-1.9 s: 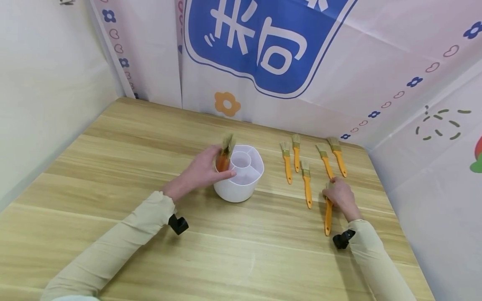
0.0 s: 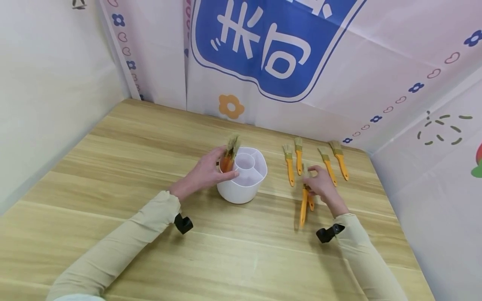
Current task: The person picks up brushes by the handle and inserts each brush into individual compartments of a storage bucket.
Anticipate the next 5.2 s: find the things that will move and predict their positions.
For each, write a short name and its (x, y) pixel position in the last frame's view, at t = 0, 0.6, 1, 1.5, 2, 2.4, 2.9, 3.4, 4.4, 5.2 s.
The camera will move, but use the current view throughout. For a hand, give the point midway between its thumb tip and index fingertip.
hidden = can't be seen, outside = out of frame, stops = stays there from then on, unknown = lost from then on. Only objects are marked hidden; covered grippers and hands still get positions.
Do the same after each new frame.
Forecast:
orange-handled paintbrush: (305, 199) (293, 187) (286, 180) (278, 165) (274, 151) (253, 161) (237, 168) (233, 171) (237, 174) (237, 174)
orange-handled paintbrush: (311, 199) (311, 199) (311, 199) (311, 199) (311, 199) (311, 199) (311, 199) (311, 199) (311, 199) (313, 188)
right hand: (298, 173) (290, 159) (284, 152) (281, 140) (282, 129) (250, 144) (227, 162) (225, 165) (295, 164) (301, 168)

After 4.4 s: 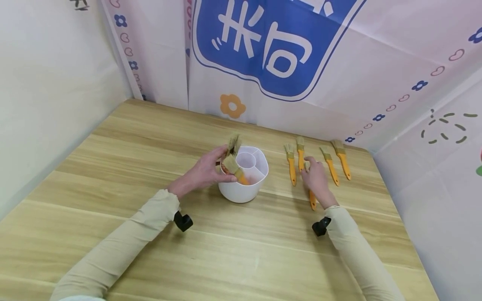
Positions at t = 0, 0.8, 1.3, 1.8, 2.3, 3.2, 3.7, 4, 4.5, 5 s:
orange-handled paintbrush: (312, 191) (312, 187) (311, 188) (311, 197) (308, 200) (296, 196) (291, 189) (289, 184) (286, 174) (283, 166)
right hand: (297, 164) (302, 167) (302, 168) (303, 175) (300, 179) (289, 173) (286, 165) (286, 161) (287, 152) (287, 143)

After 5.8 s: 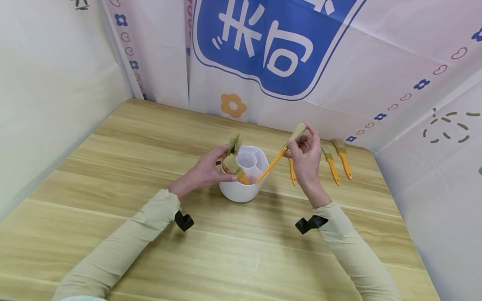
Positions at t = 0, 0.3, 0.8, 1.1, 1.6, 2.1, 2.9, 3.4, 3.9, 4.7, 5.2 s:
orange-handled paintbrush: (282, 154) (276, 154) (258, 163) (250, 168) (240, 168) (243, 173) stops
right hand: (289, 131) (284, 132) (251, 151) (240, 161) (229, 167) (246, 163) (279, 163) (284, 166) (288, 168) (288, 164) (287, 163)

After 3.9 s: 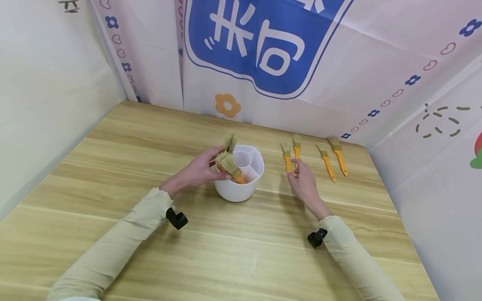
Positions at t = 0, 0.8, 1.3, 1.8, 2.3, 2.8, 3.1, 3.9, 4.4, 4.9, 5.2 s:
orange-handled paintbrush: (288, 163) (288, 162) (287, 162) (288, 168) (290, 178) (291, 184) stops
right hand: (283, 167) (283, 162) (282, 162) (283, 168) (284, 178) (284, 182) (283, 172) (282, 166) stops

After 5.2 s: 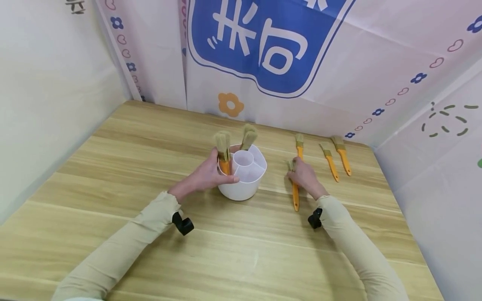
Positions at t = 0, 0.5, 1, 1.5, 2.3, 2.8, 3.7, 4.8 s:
orange-handled paintbrush: (294, 184) (295, 185) (291, 183) (285, 181) (280, 176) (279, 171) (279, 158) (254, 161)
right hand: (285, 165) (286, 165) (284, 163) (279, 160) (276, 154) (280, 148) (283, 137) (249, 149)

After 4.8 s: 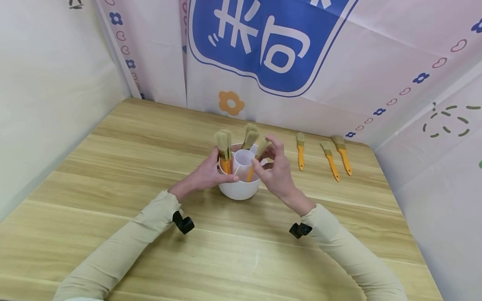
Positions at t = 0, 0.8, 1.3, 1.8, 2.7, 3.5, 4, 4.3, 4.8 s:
orange-handled paintbrush: (256, 161) (239, 166) (236, 167) (238, 173) stops
left hand: (230, 160) (227, 161) (228, 161) (229, 160) (229, 161) (229, 161) (228, 163) (227, 164) (224, 168)
right hand: (251, 149) (228, 163) (227, 166) (237, 163) (283, 167) (296, 165) (295, 156) (293, 149) (293, 143)

